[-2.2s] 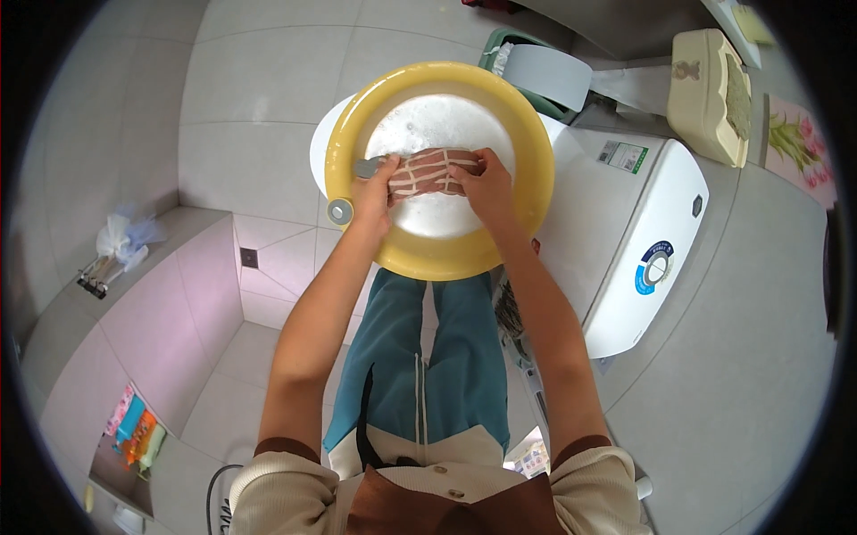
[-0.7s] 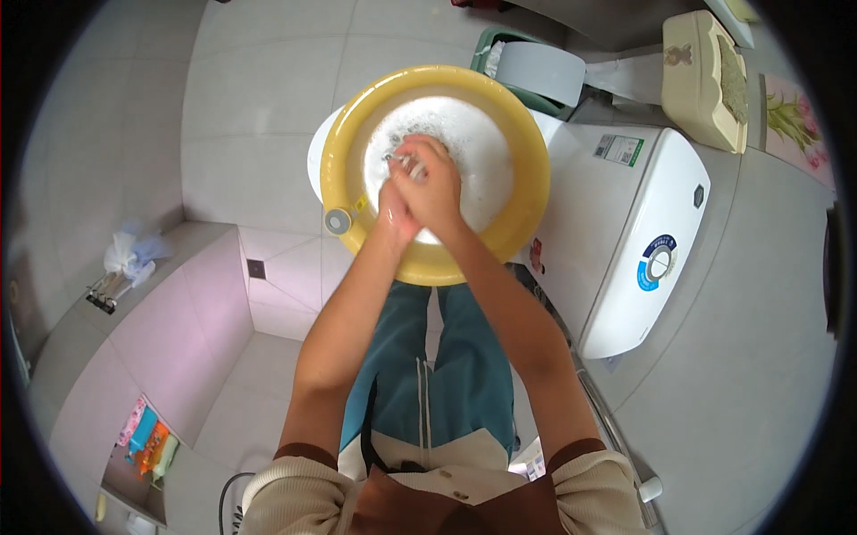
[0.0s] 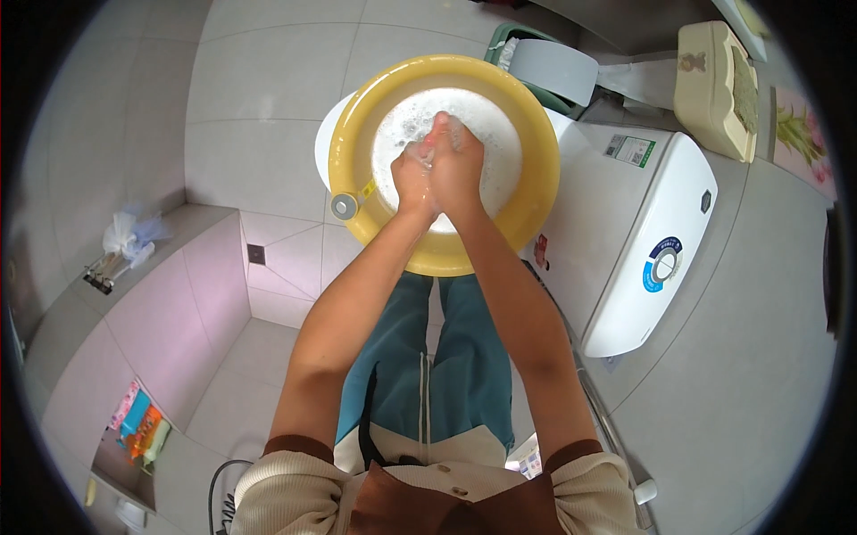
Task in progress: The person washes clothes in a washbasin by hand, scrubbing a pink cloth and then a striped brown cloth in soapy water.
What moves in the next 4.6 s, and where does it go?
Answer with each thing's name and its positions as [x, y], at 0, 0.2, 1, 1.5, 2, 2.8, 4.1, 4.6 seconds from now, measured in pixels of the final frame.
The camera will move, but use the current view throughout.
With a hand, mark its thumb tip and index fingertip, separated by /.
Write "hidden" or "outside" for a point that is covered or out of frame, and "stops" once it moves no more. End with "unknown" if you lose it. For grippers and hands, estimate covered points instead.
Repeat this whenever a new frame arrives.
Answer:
striped brown cloth: [431, 152] [444, 161] [437, 164] [438, 161] [440, 171] hidden [433, 168] [436, 163]
left hand: [422, 141]/[438, 147] [423, 145]/[433, 162] [404, 150]/[387, 148] [421, 191]/[432, 166] [416, 166]/[410, 173] [418, 138]/[447, 138] [413, 155]/[411, 159] [410, 167]/[393, 152]
right hand: [438, 122]/[432, 142] [457, 122]/[445, 142] [475, 161]/[481, 130] [457, 188]/[454, 159] [453, 180]/[456, 164] [423, 143]/[431, 120] [463, 148]/[466, 146] [466, 166]/[477, 139]

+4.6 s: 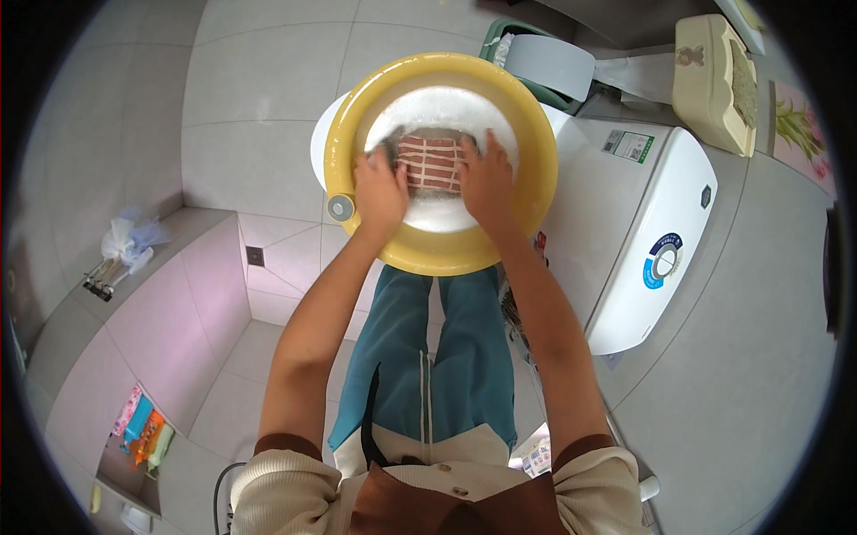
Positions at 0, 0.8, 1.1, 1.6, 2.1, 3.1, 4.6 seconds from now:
striped brown cloth: [428, 162] [416, 174] [415, 141] [415, 173] [432, 162] [433, 160] [414, 164]
left hand: [402, 167]/[384, 151] [396, 148]/[420, 164] [408, 132]/[431, 139] [409, 143]/[437, 149] [420, 149]/[431, 154] [406, 167]/[384, 140] [410, 143]/[431, 134]
right hand: [459, 163]/[469, 136] [430, 184]/[435, 173] [401, 158]/[423, 128] [409, 162]/[407, 147] [448, 129]/[438, 140] [459, 161]/[470, 130] [407, 154]/[407, 136]

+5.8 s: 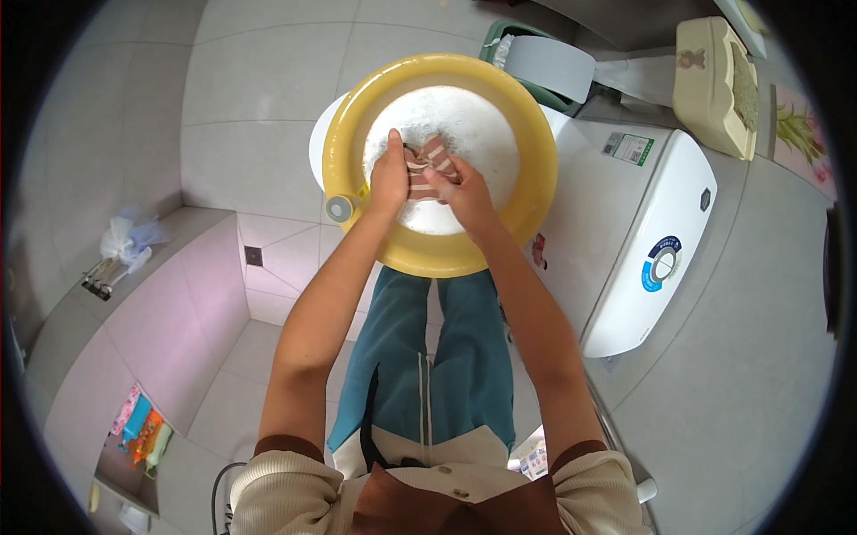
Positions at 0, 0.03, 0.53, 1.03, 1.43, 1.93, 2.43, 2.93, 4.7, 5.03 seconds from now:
striped brown cloth: [427, 169] [430, 166] [442, 157] [432, 169] [433, 180] [414, 156] [407, 164] [435, 165] [413, 168] [409, 173]
left hand: [392, 137]/[414, 159] [395, 138]/[415, 156] [411, 168]/[387, 143] [413, 186]/[415, 168] [408, 157]/[417, 167] [413, 146]/[436, 143] [408, 146]/[430, 145] [418, 148]/[424, 159] [400, 179]/[388, 155] [400, 139]/[423, 147]
right hand: [431, 169]/[432, 159] [438, 167]/[441, 158] [463, 160]/[480, 149] [458, 194]/[453, 165] [444, 179]/[447, 168] [415, 168]/[416, 135] [395, 156]/[397, 148] [442, 130]/[438, 141] [449, 181]/[448, 159] [410, 191]/[416, 172]

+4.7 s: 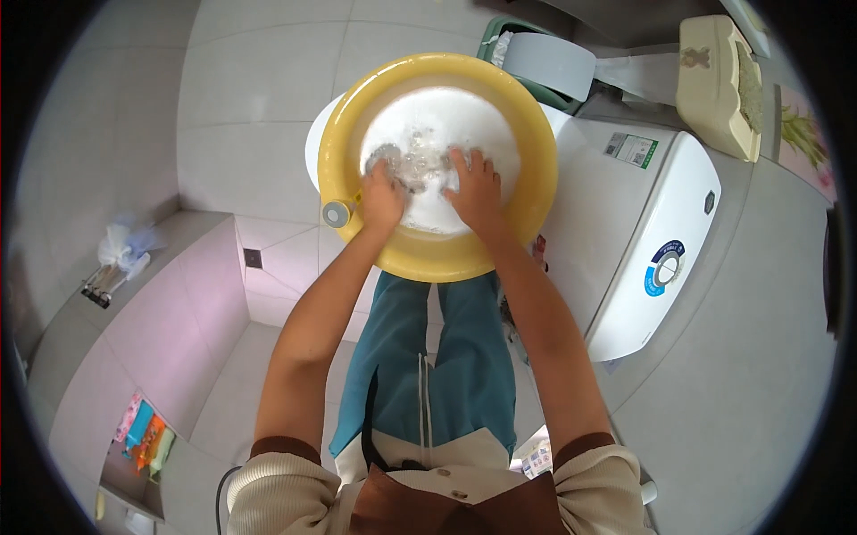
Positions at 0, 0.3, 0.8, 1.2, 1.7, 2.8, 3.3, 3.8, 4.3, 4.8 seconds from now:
striped brown cloth: [422, 169] [418, 175] [429, 171] [440, 164] [456, 176] [448, 163] [418, 175] [436, 160] [444, 170] [452, 179]
left hand: [409, 180]/[397, 156] [409, 139]/[433, 148] [430, 153]/[450, 149] [424, 146]/[449, 144] [436, 156]/[440, 169] [427, 196]/[437, 165] [402, 176]/[386, 171] [442, 147]/[462, 145] [421, 151]/[444, 143] [430, 157]/[441, 168]
right hand: [458, 183]/[457, 161] [419, 194]/[426, 175] [415, 173]/[429, 144] [431, 152]/[430, 148] [479, 137]/[467, 152] [470, 195]/[468, 167] [445, 186]/[443, 168] [457, 165]/[454, 139] [427, 159]/[429, 144] [461, 141]/[459, 154]

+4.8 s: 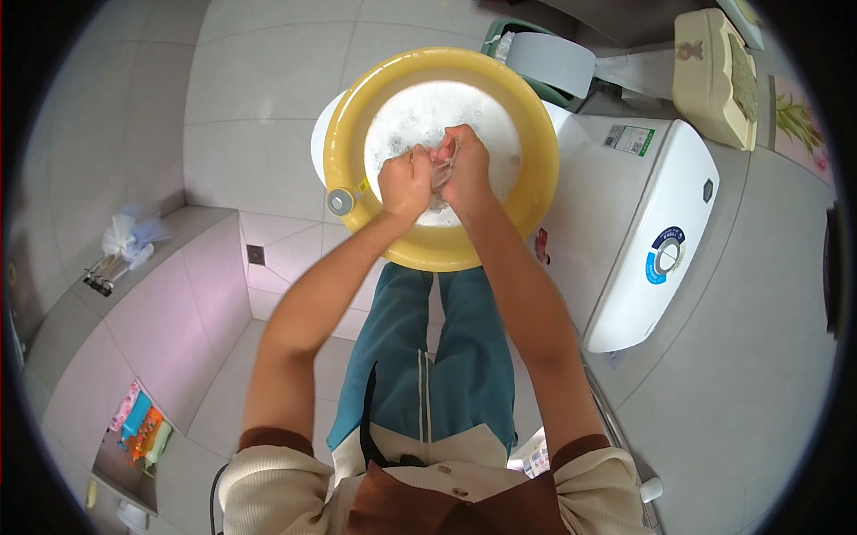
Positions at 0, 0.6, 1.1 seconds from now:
striped brown cloth: [441, 169] [425, 150] [433, 160]
left hand: [418, 147]/[430, 159] [404, 150]/[398, 148] [407, 154]/[387, 134]
right hand: [448, 131]/[447, 143] [456, 148]/[462, 136] [462, 160]/[477, 131]

